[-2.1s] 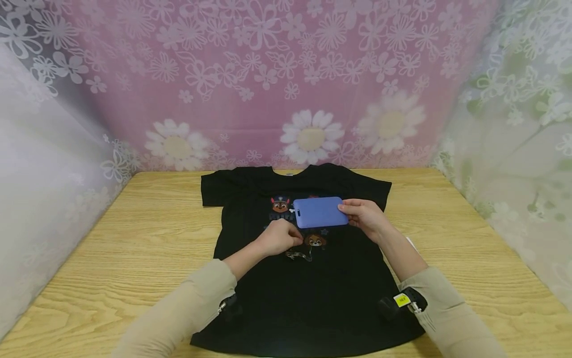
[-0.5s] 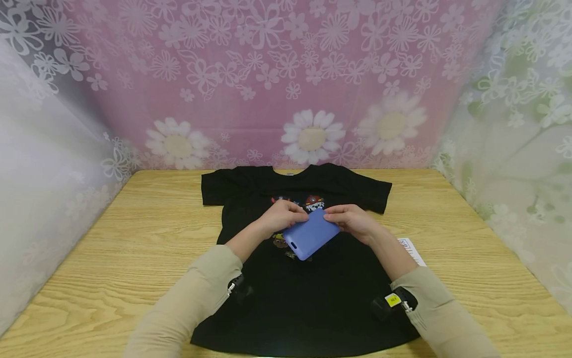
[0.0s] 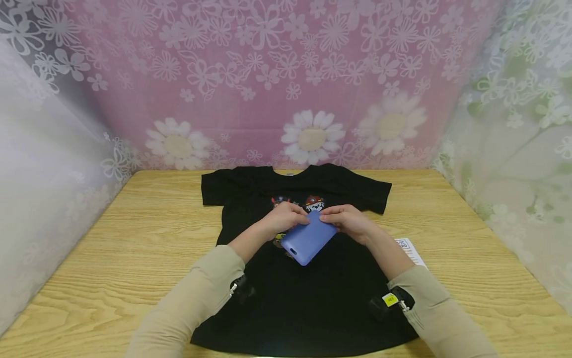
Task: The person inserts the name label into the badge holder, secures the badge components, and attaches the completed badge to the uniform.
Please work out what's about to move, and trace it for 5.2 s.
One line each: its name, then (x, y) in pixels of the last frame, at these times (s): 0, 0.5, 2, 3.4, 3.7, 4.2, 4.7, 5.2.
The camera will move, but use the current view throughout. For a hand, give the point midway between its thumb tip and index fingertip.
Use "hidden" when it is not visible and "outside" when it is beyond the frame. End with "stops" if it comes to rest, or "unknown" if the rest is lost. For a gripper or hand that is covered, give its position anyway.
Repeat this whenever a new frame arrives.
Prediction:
blue badge holder frame with clear window: (308, 237) (306, 234) (297, 211) (304, 215) (304, 215) stops
blue badge holder sliding cover: (308, 237) (306, 234) (297, 211) (304, 215) (304, 215) stops
left hand: (316, 220) (308, 220) (292, 202) (291, 208) stops
right hand: (324, 217) (325, 217) (317, 223) (326, 215) (327, 212) (330, 206) stops

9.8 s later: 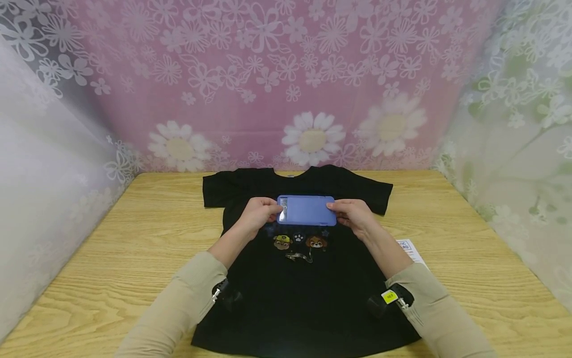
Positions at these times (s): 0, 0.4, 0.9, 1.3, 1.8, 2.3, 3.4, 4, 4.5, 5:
blue badge holder sliding cover: (312, 211) (310, 212) (312, 213) (312, 212) (311, 213) (314, 214) (320, 214) (321, 214) (324, 214) (329, 215)
right hand: (334, 205) (333, 207) (335, 209) (334, 208) (334, 209) (337, 209) (342, 210) (343, 210) (345, 210) (354, 209)

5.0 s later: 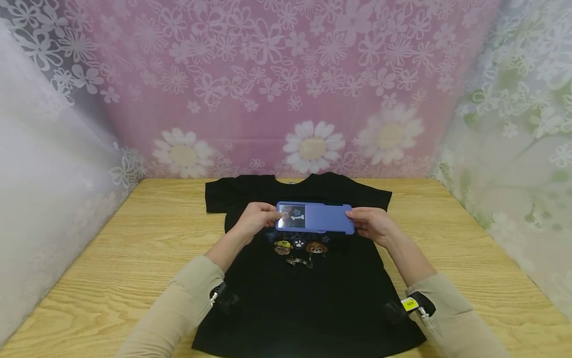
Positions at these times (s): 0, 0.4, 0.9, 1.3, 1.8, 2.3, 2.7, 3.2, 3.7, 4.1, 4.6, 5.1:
blue badge holder sliding cover: (329, 219) (342, 216) (350, 220) (350, 225) (349, 228) stops
right hand: (353, 213) (365, 212) (370, 214) (368, 221) (371, 224) (382, 220) (401, 226) (414, 237) (411, 250) (410, 252) (410, 254) (408, 248)

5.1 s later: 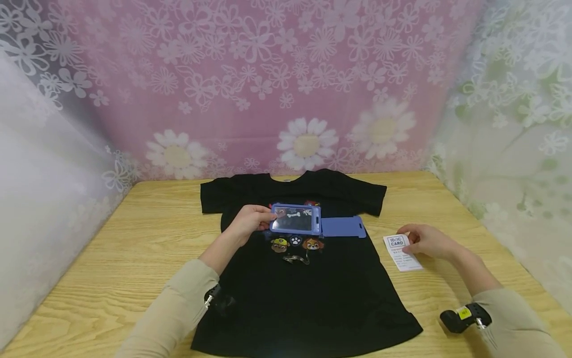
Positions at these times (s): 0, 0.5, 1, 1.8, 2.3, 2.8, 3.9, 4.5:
white printed name card: (402, 253) (402, 248) (399, 236) (376, 214) (359, 207) (332, 208) (300, 216) (295, 217)
right hand: (403, 242) (407, 232) (410, 221) (394, 210) (379, 207) (351, 207) (322, 219) (317, 222)

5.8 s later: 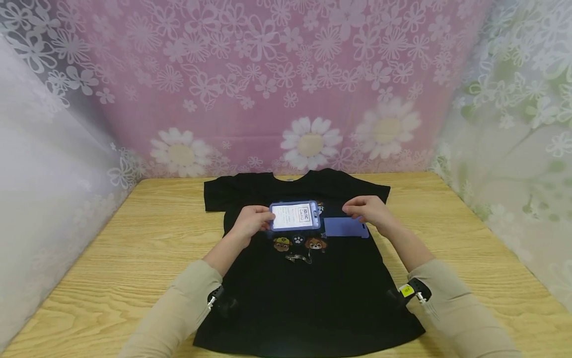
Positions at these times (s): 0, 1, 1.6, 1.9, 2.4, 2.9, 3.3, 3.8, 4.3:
blue badge holder sliding cover: (346, 227) (347, 226) (346, 226) (347, 225) (347, 224) (352, 210) (341, 214) (332, 219) (333, 221)
right hand: (349, 208) (364, 221) (365, 221) (367, 218) (367, 213) (373, 201) (362, 204) (353, 207) (353, 211)

